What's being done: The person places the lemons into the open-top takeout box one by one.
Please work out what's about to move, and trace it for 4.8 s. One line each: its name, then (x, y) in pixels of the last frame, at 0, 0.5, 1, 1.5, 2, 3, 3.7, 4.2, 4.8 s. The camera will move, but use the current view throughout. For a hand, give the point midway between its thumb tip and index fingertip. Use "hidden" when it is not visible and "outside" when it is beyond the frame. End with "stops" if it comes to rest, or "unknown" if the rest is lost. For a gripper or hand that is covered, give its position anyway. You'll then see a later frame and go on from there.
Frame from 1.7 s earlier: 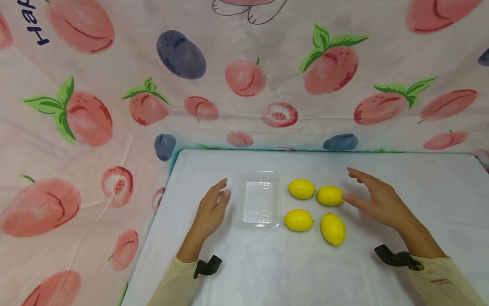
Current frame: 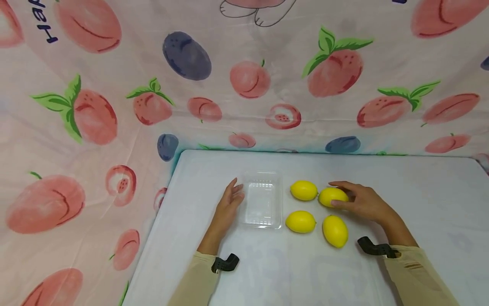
yellow lemon: (333, 197) (334, 197) (335, 198) (338, 196) (332, 186) (285, 175) (263, 177) (258, 180) (256, 181)
right hand: (330, 193) (331, 195) (333, 194) (336, 193) (331, 182) (285, 173) (263, 175) (258, 178) (255, 179)

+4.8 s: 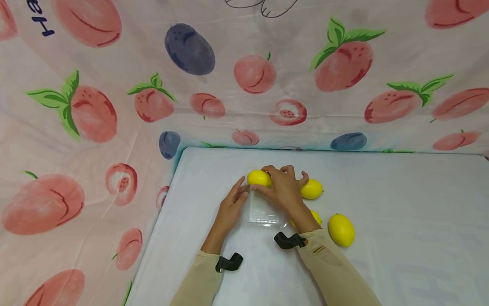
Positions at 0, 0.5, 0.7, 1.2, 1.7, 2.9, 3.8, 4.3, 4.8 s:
right hand: (259, 177) (260, 179) (259, 181) (259, 182) (261, 181) (302, 172) (307, 185) stops

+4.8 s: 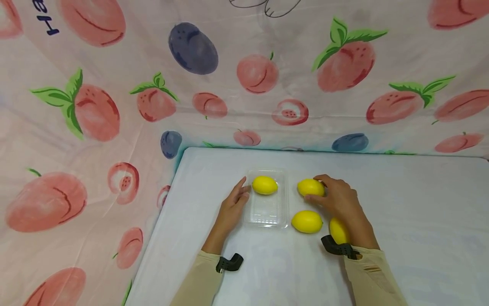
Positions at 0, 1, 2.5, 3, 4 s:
yellow lemon: (311, 188) (308, 183) (268, 189) (265, 192) (263, 199)
right hand: (311, 188) (308, 181) (268, 188) (265, 192) (263, 198)

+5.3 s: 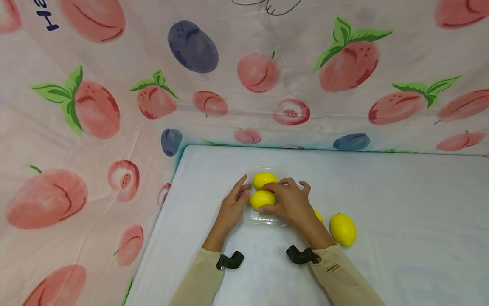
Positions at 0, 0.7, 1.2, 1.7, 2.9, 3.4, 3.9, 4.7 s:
yellow lemon: (343, 229) (343, 229) (343, 229) (343, 229) (342, 230) (342, 232) (341, 231) (332, 205)
right hand: (262, 199) (276, 181) (306, 178) (330, 191) (339, 219) (339, 224) (336, 223) (330, 197)

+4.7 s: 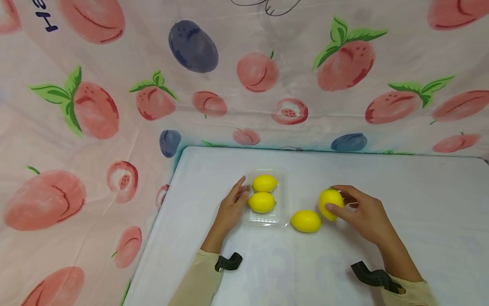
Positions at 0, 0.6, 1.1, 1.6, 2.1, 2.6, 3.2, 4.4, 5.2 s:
yellow lemon: (331, 204) (312, 184) (296, 174) (284, 172) (278, 176) (277, 181) (277, 184) (274, 193) (274, 193)
right hand: (329, 196) (311, 177) (296, 169) (283, 167) (277, 174) (277, 181) (276, 183) (274, 194) (281, 189)

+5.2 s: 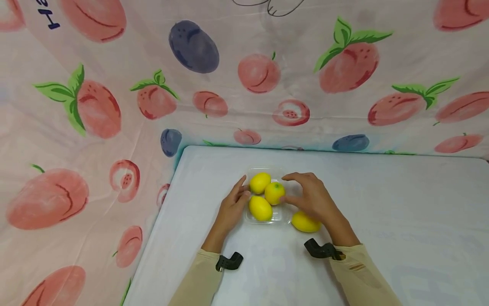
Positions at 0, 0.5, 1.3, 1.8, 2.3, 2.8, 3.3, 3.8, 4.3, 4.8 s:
yellow lemon: (306, 222) (306, 222) (306, 222) (306, 222) (307, 221) (309, 216) (310, 214) (309, 210) (307, 202) (297, 201)
right hand: (282, 189) (293, 184) (308, 212) (310, 222) (308, 220) (313, 215) (312, 211) (310, 206) (308, 198) (296, 197)

